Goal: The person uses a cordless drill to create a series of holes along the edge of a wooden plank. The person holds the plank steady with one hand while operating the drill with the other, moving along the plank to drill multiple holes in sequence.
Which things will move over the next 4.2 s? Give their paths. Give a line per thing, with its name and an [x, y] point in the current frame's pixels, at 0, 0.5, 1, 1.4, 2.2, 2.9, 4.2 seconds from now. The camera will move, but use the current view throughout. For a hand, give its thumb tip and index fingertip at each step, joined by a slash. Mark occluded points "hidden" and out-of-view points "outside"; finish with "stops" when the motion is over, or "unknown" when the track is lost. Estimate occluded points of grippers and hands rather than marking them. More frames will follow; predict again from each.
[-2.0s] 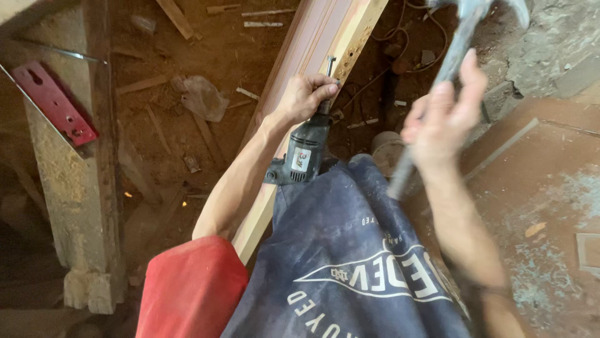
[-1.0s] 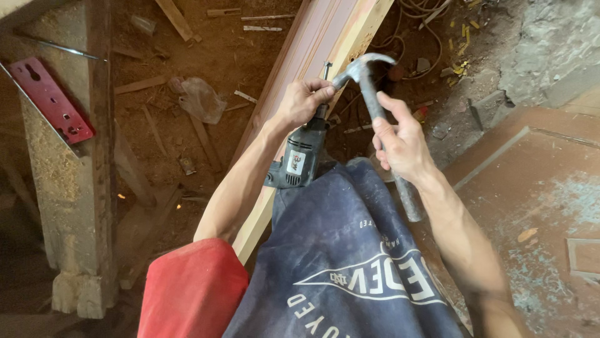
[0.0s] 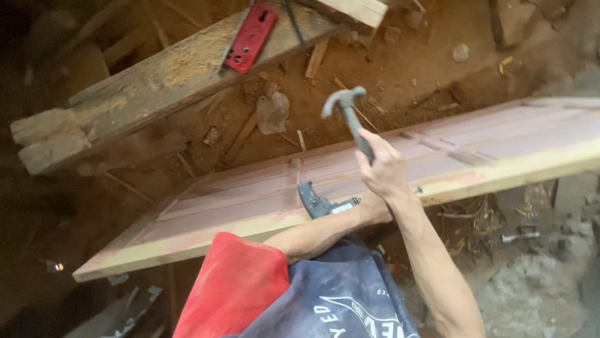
claw hammer with grey metal handle: [359, 136] [275, 66] [265, 49] [333, 52] stops
grey electric drill with boring bit: [330, 208] [345, 234] [310, 192] [313, 188] [470, 286] [468, 318] [456, 273]
left hand: [410, 201]/[409, 193] [398, 186]/[393, 183] [283, 144]/[293, 149] [287, 132]/[296, 139] [477, 202]/[488, 218] [437, 254]/[443, 247] [478, 318]/[492, 293]
right hand: [361, 152]/[363, 130] [280, 87]/[281, 67] [276, 80]/[272, 53] [306, 93]/[313, 77] [440, 315]/[495, 333] outside/[462, 329] [432, 307]/[457, 293]

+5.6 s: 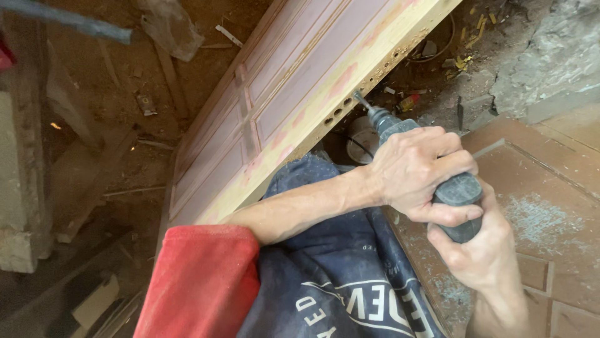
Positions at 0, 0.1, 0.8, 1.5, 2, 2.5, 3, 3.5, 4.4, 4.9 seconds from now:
grey electric drill with boring bit: [427, 164] [422, 161] [420, 165] [420, 167] [419, 167] [416, 166] [416, 166] [415, 166] [412, 166] [429, 189]
left hand: [472, 214]/[460, 175] [466, 211]/[457, 172] [460, 216]/[453, 178] [461, 217]/[453, 181] [459, 218]/[450, 182] [455, 220]/[446, 184] [453, 220]/[443, 184] [449, 219]/[445, 184] [445, 217]/[442, 182] [462, 247]/[468, 210]
right hand: [433, 224]/[461, 180] [434, 225]/[462, 176] [426, 227]/[460, 178] [429, 230]/[460, 183] [424, 229]/[458, 180] [421, 229]/[450, 183] [418, 227]/[448, 180] [419, 227]/[450, 179] [415, 224]/[444, 179] [428, 254]/[468, 210]

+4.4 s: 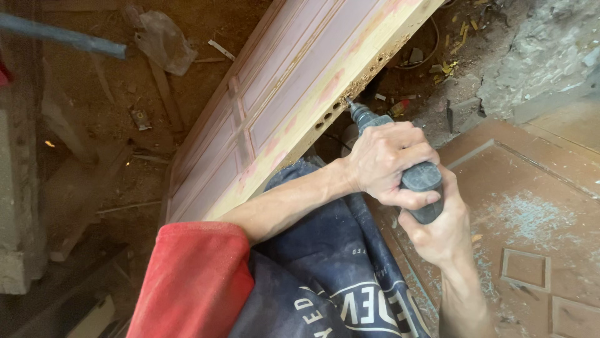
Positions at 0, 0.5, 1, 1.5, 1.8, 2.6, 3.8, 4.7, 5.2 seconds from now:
grey electric drill with boring bit: [399, 152] [416, 172] [420, 214] [418, 198] [425, 191] [403, 159] [404, 165] [401, 163] [399, 161]
left hand: [432, 195]/[427, 163] [450, 222]/[452, 186] [351, 95]/[328, 83] [374, 59]/[370, 50] [441, 243]/[457, 194] [440, 208]/[438, 173] [440, 206]/[443, 170] [438, 204]/[440, 167] [433, 202]/[435, 167]
right hand: [407, 209]/[432, 163] [421, 236]/[455, 190] [406, 252]/[438, 224] [408, 245]/[443, 210] [406, 232]/[442, 195] [398, 215]/[431, 172] [396, 212]/[426, 174] [395, 210]/[423, 172] [393, 208]/[421, 172]

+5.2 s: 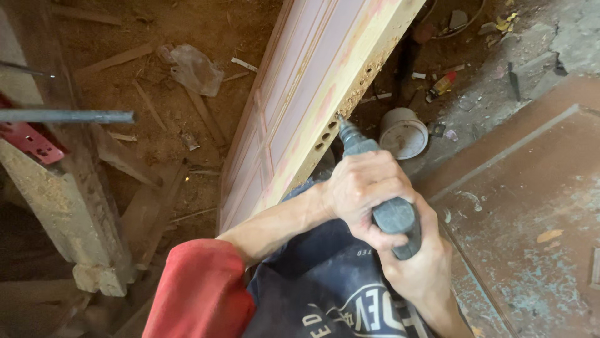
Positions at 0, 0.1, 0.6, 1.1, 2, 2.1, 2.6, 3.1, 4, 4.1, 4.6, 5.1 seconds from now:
grey electric drill with boring bit: [380, 186] [380, 187] [445, 241] [435, 224] [400, 203] [394, 201] [396, 197] [390, 183] [381, 178] [381, 179] [380, 179] [376, 176]
left hand: [407, 238]/[407, 199] [410, 236]/[406, 201] [471, 306]/[472, 265] [307, 95]/[306, 99] [434, 267]/[440, 224] [430, 264]/[428, 222] [436, 262]/[425, 222] [423, 236]/[410, 201] [406, 232]/[398, 194] [406, 232]/[398, 196] [402, 233]/[399, 195] [399, 229]/[396, 192]
right hand: [384, 232]/[413, 192] [387, 234]/[414, 192] [439, 290]/[486, 254] [428, 268]/[468, 232] [404, 255]/[438, 214] [403, 257]/[434, 215] [403, 252]/[429, 224] [396, 239]/[430, 197] [392, 235]/[421, 188] [391, 232]/[420, 187] [388, 230]/[417, 185] [383, 227]/[411, 185]

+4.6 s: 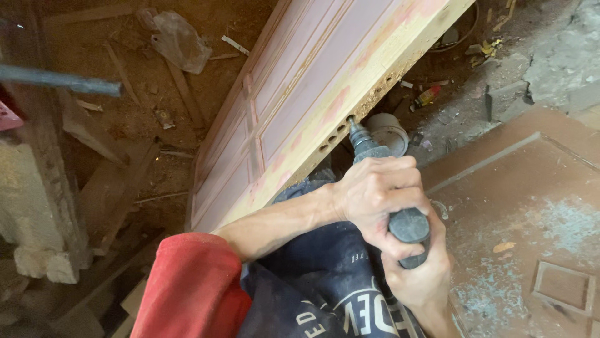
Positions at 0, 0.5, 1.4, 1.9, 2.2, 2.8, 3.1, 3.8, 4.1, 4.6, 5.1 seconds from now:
grey electric drill with boring bit: [392, 192] [388, 189] [411, 241] [391, 220] [390, 214] [392, 208] [385, 191] [389, 189] [391, 187] [392, 184] [382, 196]
left hand: [416, 249]/[417, 212] [413, 246]/[415, 209] [445, 311]/[436, 277] [420, 276]/[412, 249] [421, 271]/[411, 241] [422, 266]/[413, 234] [412, 245]/[404, 213] [419, 241]/[414, 205] [422, 238]/[416, 200] [423, 240]/[420, 201] [407, 246]/[402, 214]
right hand: [390, 242]/[424, 201] [384, 238]/[417, 201] [408, 287]/[451, 253] [392, 264]/[427, 227] [393, 260]/[428, 223] [393, 255]/[427, 216] [386, 240]/[417, 203] [388, 238]/[417, 205] [391, 237]/[418, 211] [389, 231]/[419, 201] [384, 243]/[414, 203]

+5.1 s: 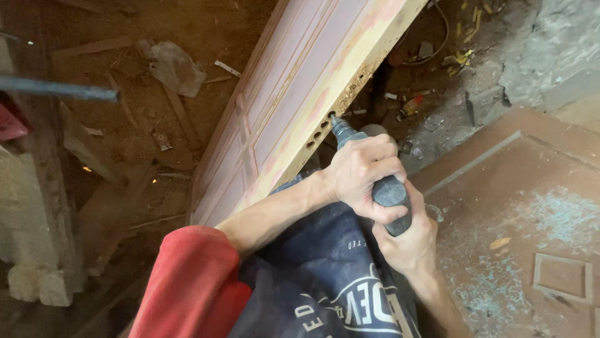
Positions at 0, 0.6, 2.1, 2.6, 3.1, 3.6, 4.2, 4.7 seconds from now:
grey electric drill with boring bit: [373, 169] [369, 164] [371, 155] [364, 163] [374, 193] [371, 176] [368, 162] [370, 158]
left hand: [401, 209]/[393, 178] [398, 205]/[388, 180] [400, 193]/[393, 162] [391, 204]/[384, 177] [406, 242]/[396, 212] [401, 222]/[390, 193] [398, 198]/[386, 172] [399, 199]/[389, 165]
right hand: [380, 219]/[404, 176] [377, 213]/[401, 175] [374, 202]/[396, 167] [372, 215]/[397, 175] [380, 240]/[411, 203] [379, 227]/[407, 189] [375, 208]/[398, 175] [377, 214]/[399, 176]

